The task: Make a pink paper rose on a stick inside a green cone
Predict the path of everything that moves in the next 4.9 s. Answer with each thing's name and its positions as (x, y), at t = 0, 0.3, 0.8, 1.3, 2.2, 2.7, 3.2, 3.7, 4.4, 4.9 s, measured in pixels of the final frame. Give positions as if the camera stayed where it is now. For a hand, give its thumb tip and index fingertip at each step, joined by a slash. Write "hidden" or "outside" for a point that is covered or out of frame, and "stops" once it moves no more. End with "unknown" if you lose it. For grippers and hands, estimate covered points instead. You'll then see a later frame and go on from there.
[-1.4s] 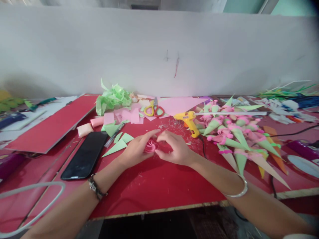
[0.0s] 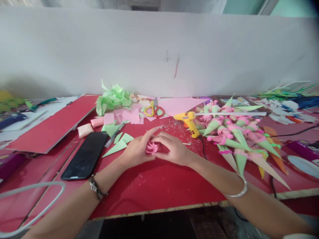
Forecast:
pink paper rose: (153, 147) (157, 140) (157, 145) stops
green paper cone: (117, 147) (119, 146) (120, 145) (124, 141) (132, 131) (135, 126) (134, 124) (142, 129) (144, 137) (144, 139)
yellow hot glue gun: (188, 120) (188, 120) (188, 120) (188, 119) (185, 111) (183, 113) (185, 114) (181, 121) (173, 126) (169, 130)
flat green paper triangle: (126, 138) (126, 138) (126, 138) hidden hidden (134, 137) (134, 137) hidden hidden hidden
left hand: (155, 154)/(157, 129) (147, 146)/(146, 121) (123, 149)/(113, 147) unknown
right hand: (153, 155)/(151, 144) (157, 145)/(157, 137) (158, 150)/(156, 141) (185, 129)/(194, 128) (183, 119)/(184, 120) (180, 121)/(181, 123) (179, 122)/(182, 128) (172, 131)/(175, 130) (167, 138)/(170, 132) (166, 139)/(169, 134)

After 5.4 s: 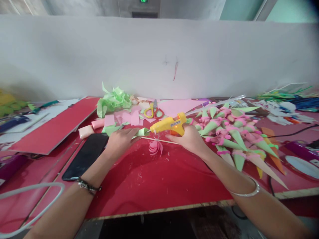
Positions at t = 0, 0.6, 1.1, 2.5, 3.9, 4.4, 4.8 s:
yellow hot glue gun: (172, 125) (171, 124) (170, 125) (167, 130) (170, 127) stops
right hand: (168, 135)/(173, 131) (171, 134)/(174, 134) (174, 135)/(173, 132) (169, 136)/(169, 131) (176, 133)/(177, 132) (173, 132)/(173, 125) (177, 133)/(174, 125)

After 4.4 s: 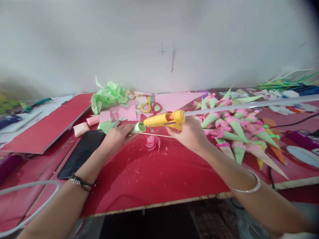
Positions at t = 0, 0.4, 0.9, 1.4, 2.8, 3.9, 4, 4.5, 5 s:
yellow hot glue gun: (167, 120) (168, 120) (167, 121) (168, 118) (166, 122) (178, 116) (179, 116) (178, 115) (181, 118)
left hand: (137, 134)/(134, 132) (137, 135)/(135, 132) (135, 132)/(131, 131) (136, 135)/(136, 129) (135, 134)/(134, 130) (134, 132)/(129, 133) (134, 132)/(128, 135) (132, 136)/(126, 139) (133, 135)/(126, 140)
right hand: (170, 126)/(170, 119) (174, 127)/(171, 119) (176, 128)/(171, 121) (167, 128)/(169, 122) (175, 129)/(170, 122) (179, 122)/(181, 120) (180, 124)/(182, 121) (174, 125)/(181, 129) (153, 138)/(150, 137)

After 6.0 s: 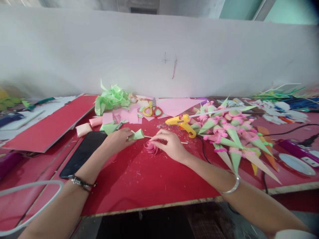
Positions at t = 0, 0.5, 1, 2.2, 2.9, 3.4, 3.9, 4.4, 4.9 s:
pink paper rose: (152, 147) (152, 145) (151, 159) (151, 148) (157, 139) (156, 141) stops
green paper cone: (138, 135) (141, 144) (140, 141) (140, 141) hidden hidden hidden hidden hidden
left hand: (135, 139)/(130, 141) (144, 143)/(144, 132) (151, 161)/(160, 162) (153, 152)/(155, 136) (156, 143)/(155, 138) (154, 139)/(157, 142) (154, 139)/(159, 144) (155, 139)/(157, 137) (155, 142)/(158, 141)
right hand: (153, 142)/(150, 142) (158, 137)/(156, 138) (157, 147)/(155, 148) (148, 156)/(145, 144) (158, 141)/(154, 138) (153, 150)/(147, 137) (153, 148)/(147, 138) (154, 148)/(148, 135) (154, 146)/(148, 140)

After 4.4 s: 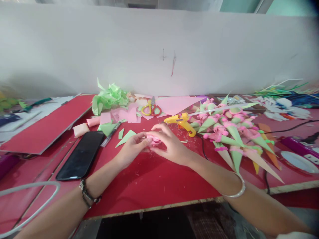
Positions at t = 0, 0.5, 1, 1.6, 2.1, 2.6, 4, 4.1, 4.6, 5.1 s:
pink paper rose: (155, 140) (156, 141) (155, 140) (157, 139) (160, 135) (161, 130) (159, 135) stops
green paper cone: hidden hidden hidden hidden (140, 142) (141, 141) (144, 139) (144, 139) (145, 140) (146, 138)
left hand: (153, 139)/(155, 136) (154, 142)/(156, 141) (155, 143)/(157, 137) (151, 138)/(153, 135) (143, 147)/(141, 139) (142, 145)/(142, 140) (149, 145)/(148, 134) (149, 146)/(147, 134) (150, 147)/(145, 140) (145, 141)/(142, 139)
right hand: (153, 148)/(145, 135) (153, 146)/(146, 140) (152, 147)/(148, 139) (154, 144)/(150, 138) (156, 138)/(154, 135) (161, 131)/(159, 126) (158, 139)/(157, 133) stops

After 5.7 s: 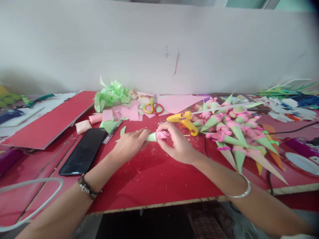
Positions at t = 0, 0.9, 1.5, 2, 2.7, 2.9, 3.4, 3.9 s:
pink paper rose: (162, 135) (163, 135) (163, 135) (161, 136) (159, 137) (157, 139) (154, 140) (153, 141)
green paper cone: (152, 137) (152, 138) (152, 139) (151, 139) (154, 145) (153, 146) (153, 149) (151, 151)
left hand: (148, 139)/(145, 139) (149, 140)/(147, 138) (150, 141)/(147, 139) (149, 141)/(146, 138) (161, 151)/(158, 154) (162, 152)/(156, 157) (160, 155)/(151, 164) (161, 160)/(157, 161)
right hand: (160, 140)/(158, 134) (160, 137)/(158, 133) (160, 138)/(158, 133) (158, 142)/(153, 129) (162, 139)/(149, 130) (159, 140)/(146, 135) (159, 144)/(147, 137) (155, 149)/(147, 142)

